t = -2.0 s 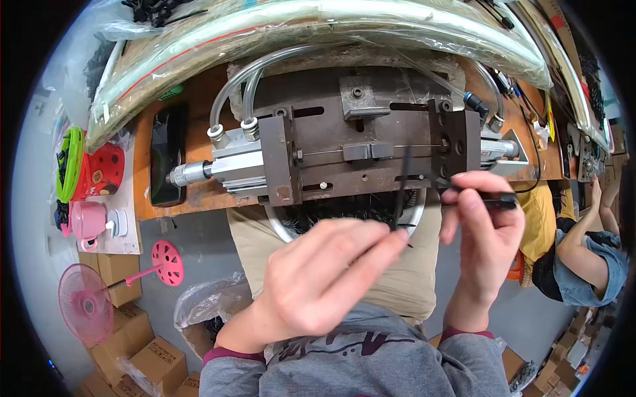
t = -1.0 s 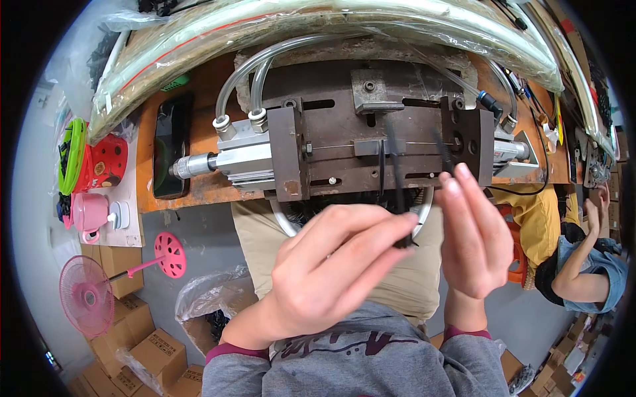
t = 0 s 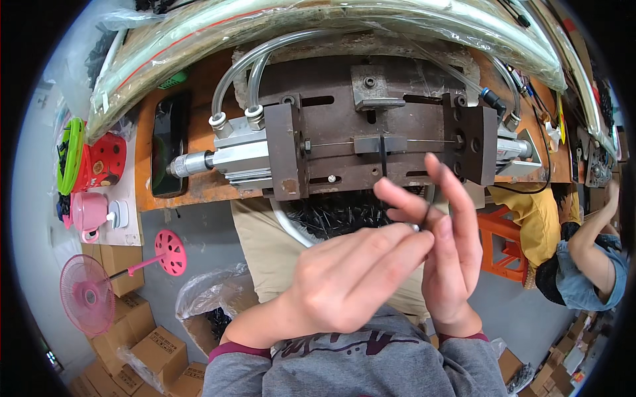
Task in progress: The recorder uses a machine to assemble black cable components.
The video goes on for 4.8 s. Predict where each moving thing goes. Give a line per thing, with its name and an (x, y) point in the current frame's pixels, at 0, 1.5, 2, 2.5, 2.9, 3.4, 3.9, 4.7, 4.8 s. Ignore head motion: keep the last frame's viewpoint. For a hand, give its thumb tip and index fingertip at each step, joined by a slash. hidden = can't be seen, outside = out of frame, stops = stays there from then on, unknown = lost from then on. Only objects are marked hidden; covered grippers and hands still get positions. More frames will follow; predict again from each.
left hand: (409, 257)/(420, 234) (283, 202)/(264, 174) (332, 267)/(323, 259) (332, 263)/(329, 259) (333, 261)/(336, 254) (347, 267)/(348, 262) (391, 298)/(402, 285) (383, 297)/(396, 286) (385, 297)/(398, 287)
right hand: (449, 219)/(436, 159) (357, 197)/(362, 159) (378, 245)/(389, 205) (364, 287)/(357, 272) (351, 278)/(352, 266) (378, 283)/(371, 265) outside outside outside

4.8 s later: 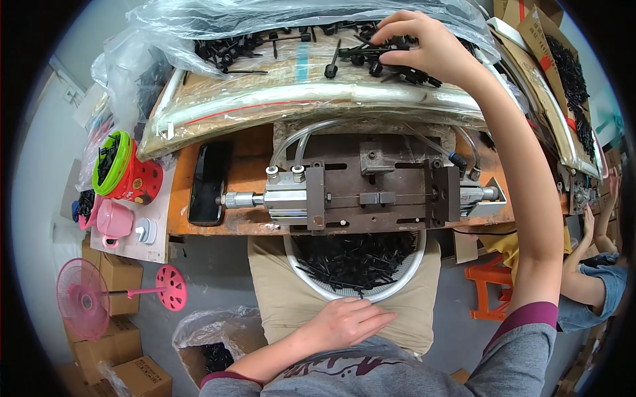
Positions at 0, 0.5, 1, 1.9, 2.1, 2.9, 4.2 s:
black plastic stem: hidden hidden hidden (464, 68) (483, 57) (418, 282) (388, 266)
black plastic stem: hidden hidden hidden hidden hidden (436, 165) (369, 224)
left hand: (382, 324)/(392, 314) (379, 291)/(392, 278) (376, 284)/(385, 265) unknown
right hand: (383, 53)/(379, 38) (409, 60)/(402, 48) (424, 37)/(422, 31) (469, 85)/(469, 77) (500, 67)/(495, 57) (448, 147)/(448, 132) (393, 279)/(397, 275)

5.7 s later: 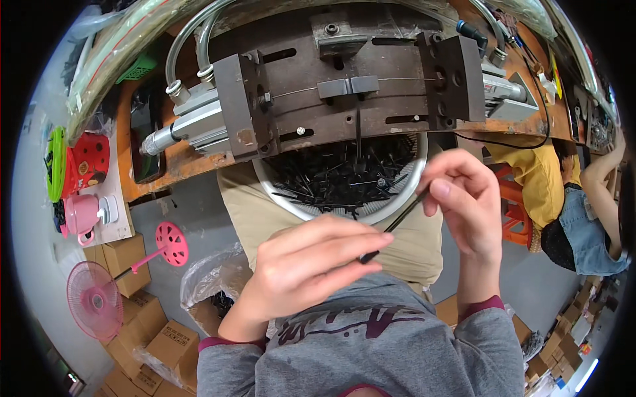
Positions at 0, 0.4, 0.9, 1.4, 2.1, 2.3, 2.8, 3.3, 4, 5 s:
black plastic stem: (396, 224) (403, 226) (404, 216) (402, 215) (390, 218) (376, 215) (395, 212) (469, 268) (464, 272) (348, 88)
left hand: (376, 272)/(386, 238) (376, 281)/(387, 261) (377, 273)/(385, 253) (377, 270)/(383, 250) (371, 270)/(375, 247) (367, 265)/(366, 240) (355, 240)/(349, 215) (363, 237)/(376, 228) (372, 248)/(382, 238) (358, 158)/(356, 133)
right hand: (432, 188)/(423, 176) (446, 151)/(421, 159) (435, 169)/(407, 174) (430, 173)/(406, 174) (413, 183)/(386, 171) (394, 186)/(377, 173) (409, 173)/(402, 159) (479, 216)/(467, 191) (462, 218)/(455, 178) (428, 205)/(424, 190)

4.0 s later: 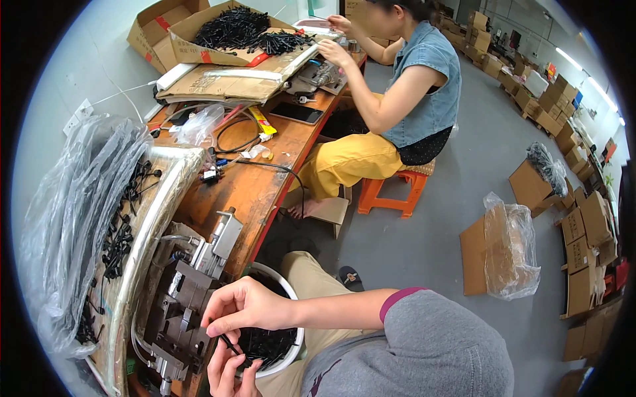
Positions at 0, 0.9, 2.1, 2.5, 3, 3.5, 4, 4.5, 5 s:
black plastic stem: (229, 343) (191, 317) hidden hidden hidden hidden hidden hidden hidden
left hand: (251, 359)/(235, 355) (223, 333)/(208, 328) (289, 361)/(278, 351) (279, 350)/(272, 342) (279, 353)/(273, 343) (271, 347)/(269, 337) (273, 347)/(265, 337) (271, 348)/(265, 339) (270, 350)/(263, 343)
right hand: (213, 332)/(203, 324) (245, 323)/(235, 322) (353, 251)/(284, 321) (354, 259)/(268, 310) (339, 265)/(269, 313) (329, 275)/(264, 322) (333, 286)/(266, 329) (339, 296)/(270, 337) (328, 288)/(266, 334)

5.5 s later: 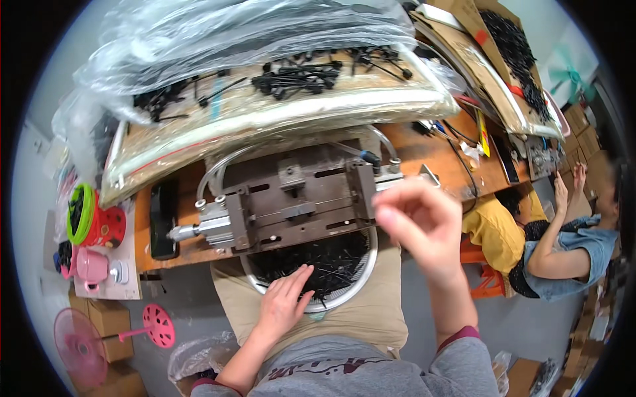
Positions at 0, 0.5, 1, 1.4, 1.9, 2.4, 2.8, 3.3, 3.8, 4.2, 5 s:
bunch of black plastic stems: (296, 78) (284, 78) (277, 62) (307, 18) (341, 23) (332, 197) (344, 212) (337, 235) (369, 66) (352, 47) hidden
black plastic stem: hidden hidden hidden hidden hidden hidden hidden (326, 220) (303, 209) (304, 208) hidden
left hand: (311, 295)/(310, 268) (313, 304)/(315, 281) (312, 307)/(313, 282) (317, 308)/(311, 280) (300, 274)/(285, 248) (298, 257)/(292, 218) (321, 296)/(311, 262) (333, 275)/(316, 235) (314, 254)/(309, 238) (316, 251)/(310, 238) (309, 265)/(304, 246)
right hand: (379, 216)/(377, 201) (295, 78)/(283, 67) (274, 71)/(275, 55) (297, 20)/(298, 21) (337, 22)/(333, 22) (321, 197)/(318, 186) (337, 206)/(335, 196) (340, 244)/(322, 212) (357, 66)/(358, 61) (341, 56)/(343, 53) (341, 217)/(321, 194)

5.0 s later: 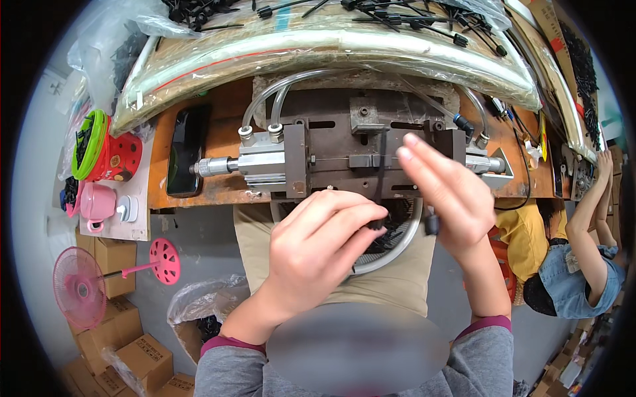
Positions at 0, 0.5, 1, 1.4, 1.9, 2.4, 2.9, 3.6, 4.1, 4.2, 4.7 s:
black plastic stem: (381, 179) (371, 162) (371, 161) (371, 173) hidden hidden hidden hidden hidden hidden hidden
black plastic stem: (431, 189) (461, 170) (429, 163) (402, 177) (371, 159) hidden hidden hidden hidden hidden hidden
black plastic stem: hidden hidden hidden hidden hidden (374, 126) (372, 161) (372, 158) hidden hidden hidden
small bunch of black plastic stems: hidden hidden hidden hidden hidden (431, 21) (426, 22) (493, 34) (441, 175) (446, 169) (463, 156)
black plastic stem: hidden hidden hidden hidden hidden hidden hidden hidden hidden (378, 208) (409, 212)
left hand: (370, 230)/(374, 208) (368, 218)/(370, 201) (367, 216)/(370, 196) (365, 36)/(365, 29) outside (364, 193)/(380, 157) (367, 217)/(370, 200) (385, 213)/(388, 178) (372, 221)/(372, 211) (371, 210)/(372, 201) (383, 262)/(393, 233)
right hand: (423, 182)/(411, 150) (429, 209)/(460, 127) (409, 208)/(424, 185) (398, 214)/(407, 204) (370, 207)/(377, 197) (423, 34)/(428, 10) (437, 33)/(439, 22) (476, 35)/(465, 38) (427, 172)/(420, 174) (424, 177)/(418, 176) (464, 139)/(441, 140)

